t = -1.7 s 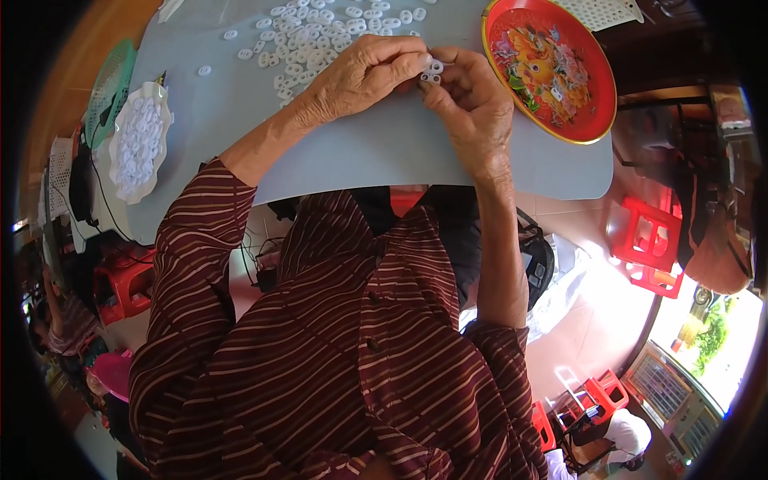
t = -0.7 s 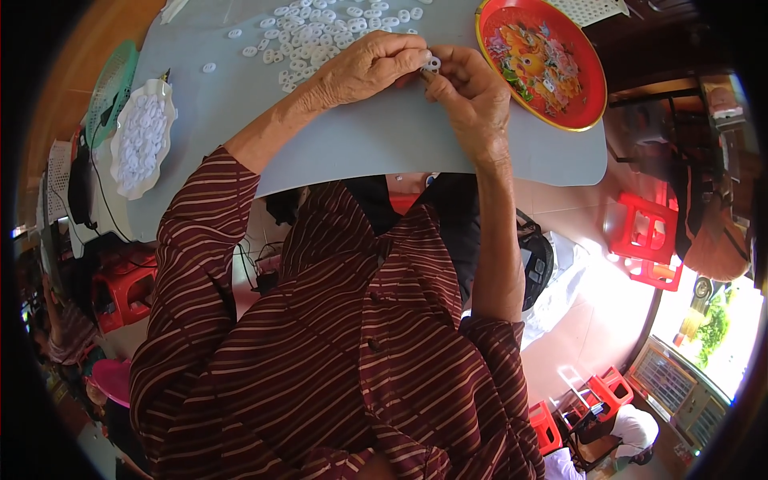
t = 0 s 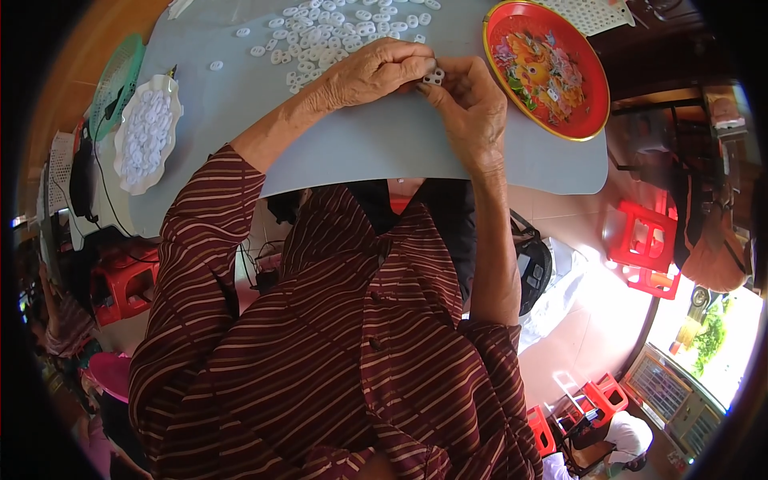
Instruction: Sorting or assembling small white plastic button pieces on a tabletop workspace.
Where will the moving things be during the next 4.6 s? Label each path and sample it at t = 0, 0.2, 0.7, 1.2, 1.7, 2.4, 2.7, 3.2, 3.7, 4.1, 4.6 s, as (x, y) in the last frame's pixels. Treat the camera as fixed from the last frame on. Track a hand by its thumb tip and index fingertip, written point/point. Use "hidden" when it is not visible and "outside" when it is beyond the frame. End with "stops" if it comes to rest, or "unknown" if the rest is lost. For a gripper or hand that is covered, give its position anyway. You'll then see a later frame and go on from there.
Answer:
white plastic button base: (432, 80) (431, 83) (434, 81) (431, 84) (434, 86) (434, 79) (438, 75) (424, 70) (419, 69) hidden hidden
white oval button cap: (436, 73) (435, 77) (437, 74) (435, 76) (436, 83) (435, 76) (438, 72) (425, 68) (420, 66) hidden hidden
left hand: (431, 65)/(425, 72) (430, 68)/(427, 73) (432, 68)/(419, 78) (429, 67)/(423, 74) (430, 72)/(425, 80) (431, 67)/(420, 81) (423, 79)/(419, 83) (406, 73)/(404, 79) (400, 89)/(399, 92) (431, 112)/(431, 115) (438, 126)/(437, 128)
right hand: (425, 87)/(438, 72) (424, 89)/(437, 76) (429, 86)/(438, 70) (421, 88)/(435, 71) (421, 96)/(439, 82) (435, 82)/(436, 72) (445, 84)/(443, 79) (435, 72)/(436, 82) (426, 71)/(433, 67) outside (437, 30)/(429, 23)

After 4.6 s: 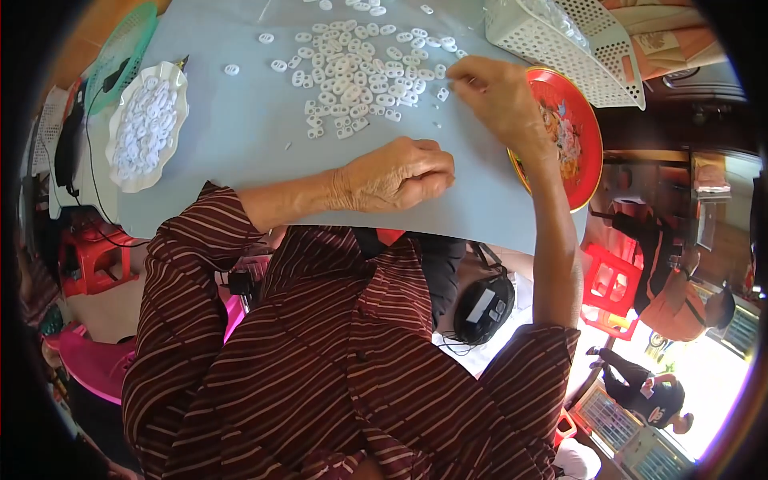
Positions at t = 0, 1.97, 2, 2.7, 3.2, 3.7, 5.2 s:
white plastic button base: hidden (434, 126) (435, 126) (428, 135) (430, 143) (431, 143) (436, 146)
small metal spring clip: hidden hidden hidden hidden hidden (571, 111) (445, 149)
left hand: (443, 184)/(441, 184) (431, 135)/(431, 133) (430, 134)/(430, 134) (423, 134)/(417, 144) (427, 143)/(420, 147) stops
right hand: (461, 83)/(454, 73) (446, 137)/(443, 134) (444, 137)/(440, 135) (589, 125)/(587, 125) (564, 116)/(571, 120) (574, 118)/(573, 116) (449, 149)/(464, 129)

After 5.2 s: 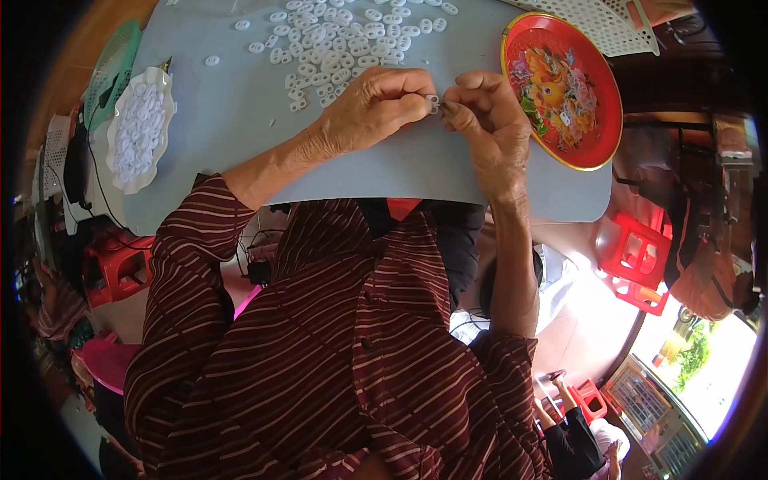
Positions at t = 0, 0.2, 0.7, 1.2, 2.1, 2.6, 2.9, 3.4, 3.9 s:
white plastic button base: (432, 104) (434, 107) (440, 109) (440, 110) (440, 100) (453, 102) (450, 98) (459, 97) (475, 98)
white oval button cap: hidden hidden hidden hidden hidden hidden (426, 26) (442, 74) (446, 76)
left hand: (422, 104)/(420, 113) (424, 107)/(419, 113) (433, 114)/(424, 115) (433, 117)/(427, 119) (435, 108)/(432, 111) (409, 23)/(404, 19) (418, 33)/(421, 26) (444, 65)/(445, 77) (442, 70)/(455, 60)
right hand: (447, 106)/(461, 83) (449, 106)/(462, 84) (449, 111)/(464, 93) (451, 110)/(449, 110) (448, 103)/(450, 105) (453, 108)/(452, 105) (447, 108)/(449, 102) (457, 103)/(458, 99) (478, 101)/(471, 97)

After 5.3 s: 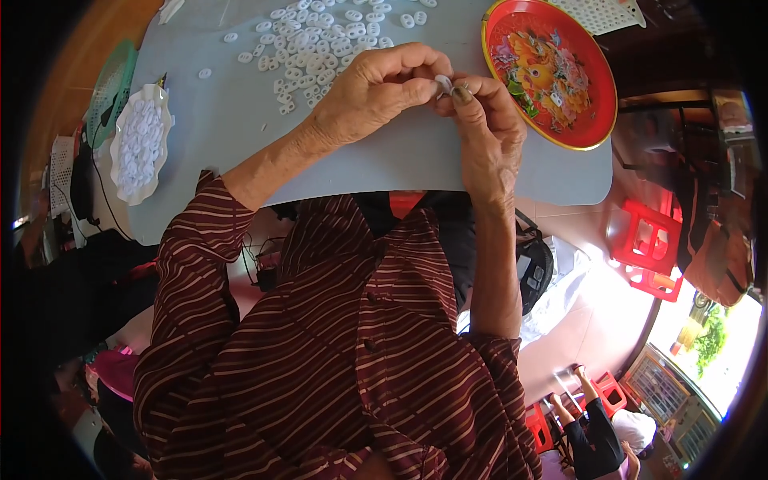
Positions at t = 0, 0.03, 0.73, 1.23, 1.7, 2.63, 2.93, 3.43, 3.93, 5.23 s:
white plastic button base: (457, 90) (456, 89) (444, 94) (438, 96) (444, 93) (433, 97) (434, 101) (433, 103) (426, 108) (438, 99)
white oval button cap: (443, 84) (443, 82) (437, 74) (433, 79) (442, 82) (436, 86) (438, 92) (437, 92) (431, 99) (440, 95)
left hand: (434, 89)/(448, 77) (434, 89)/(447, 77) (431, 68)/(437, 64) (431, 75)/(434, 70) (432, 64)/(439, 68) (430, 81)/(419, 86) (427, 86)/(407, 92) (426, 86)/(409, 93) (421, 88)/(402, 97) (428, 96)/(417, 107)
right hand: (461, 93)/(456, 88) (458, 93)/(454, 88) (442, 96)/(453, 77) (437, 100)/(451, 74) (445, 97)/(454, 75) (423, 107)/(441, 76) (426, 109)/(438, 81) (415, 110)/(437, 82) (413, 114)/(431, 96) (438, 105)/(443, 92)

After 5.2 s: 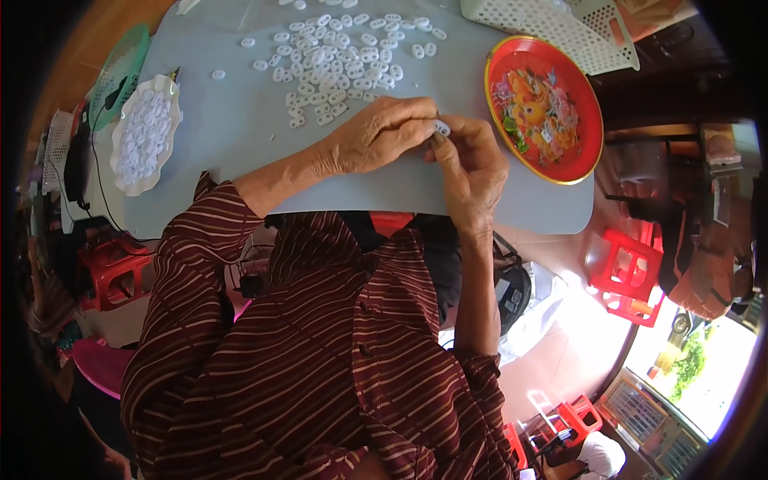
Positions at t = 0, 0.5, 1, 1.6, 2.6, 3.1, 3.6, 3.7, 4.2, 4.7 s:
white plastic button base: hidden outside outside (407, 6) (410, 37) (432, 78) (431, 87) (425, 93) (421, 113) (419, 119)
left hand: (431, 127)/(419, 135) (440, 144)/(434, 142) (442, 146)/(438, 147) (445, 146)/(438, 150) (443, 136)/(431, 142) (421, 81)/(420, 93) (426, 89)/(420, 98) (419, 94)/(412, 103) (416, 112)/(412, 126) (413, 120)/(408, 129)
right hand: (439, 135)/(445, 123) (547, 6)/(548, 4) (409, 35)/(401, 32) (409, 10)/(407, 8) (423, 36)/(410, 31) (442, 75)/(433, 56) (443, 91)/(437, 90) (442, 97)/(437, 97) (563, 115)/(561, 113) (560, 118)/(555, 109)

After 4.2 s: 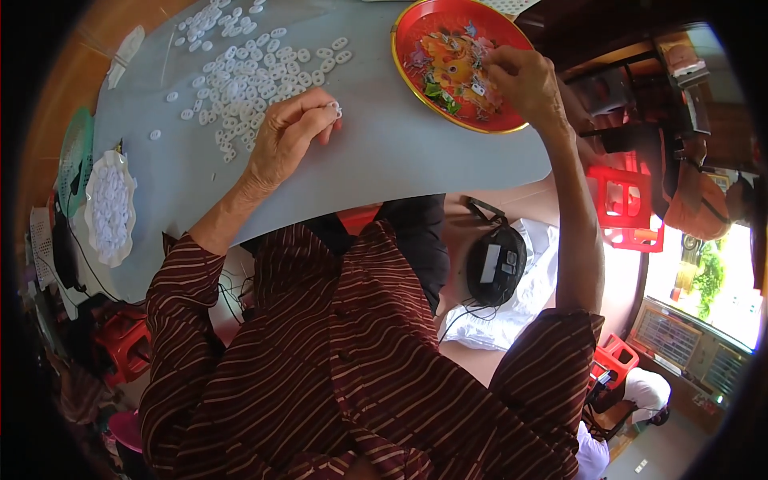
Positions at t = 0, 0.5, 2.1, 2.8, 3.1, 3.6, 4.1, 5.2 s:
white plastic button base: (335, 109) (335, 115) (333, 103) (337, 103) (338, 107) (340, 105) (337, 99) (354, 101)
small metal spring clip: hidden (474, 66) (342, 101) (344, 103) (345, 104) (345, 103) hidden hidden
white oval button cap: hidden hidden (337, 59) (337, 59) (337, 59) (337, 59) (337, 59) (344, 75)
left hand: (328, 110)/(332, 125) (329, 119)/(329, 129) (326, 108)/(329, 120) (335, 109)/(334, 120) (339, 114)/(339, 121) (342, 115)/(340, 122) (338, 113)/(340, 114) (338, 76)/(342, 72)
right hand: (488, 62)/(487, 61) (488, 66)/(481, 59) (348, 98)/(347, 86) (351, 99)/(352, 92) (347, 99)/(350, 106) (354, 91)/(352, 105) (345, 99)/(350, 105) (352, 103)/(358, 98)

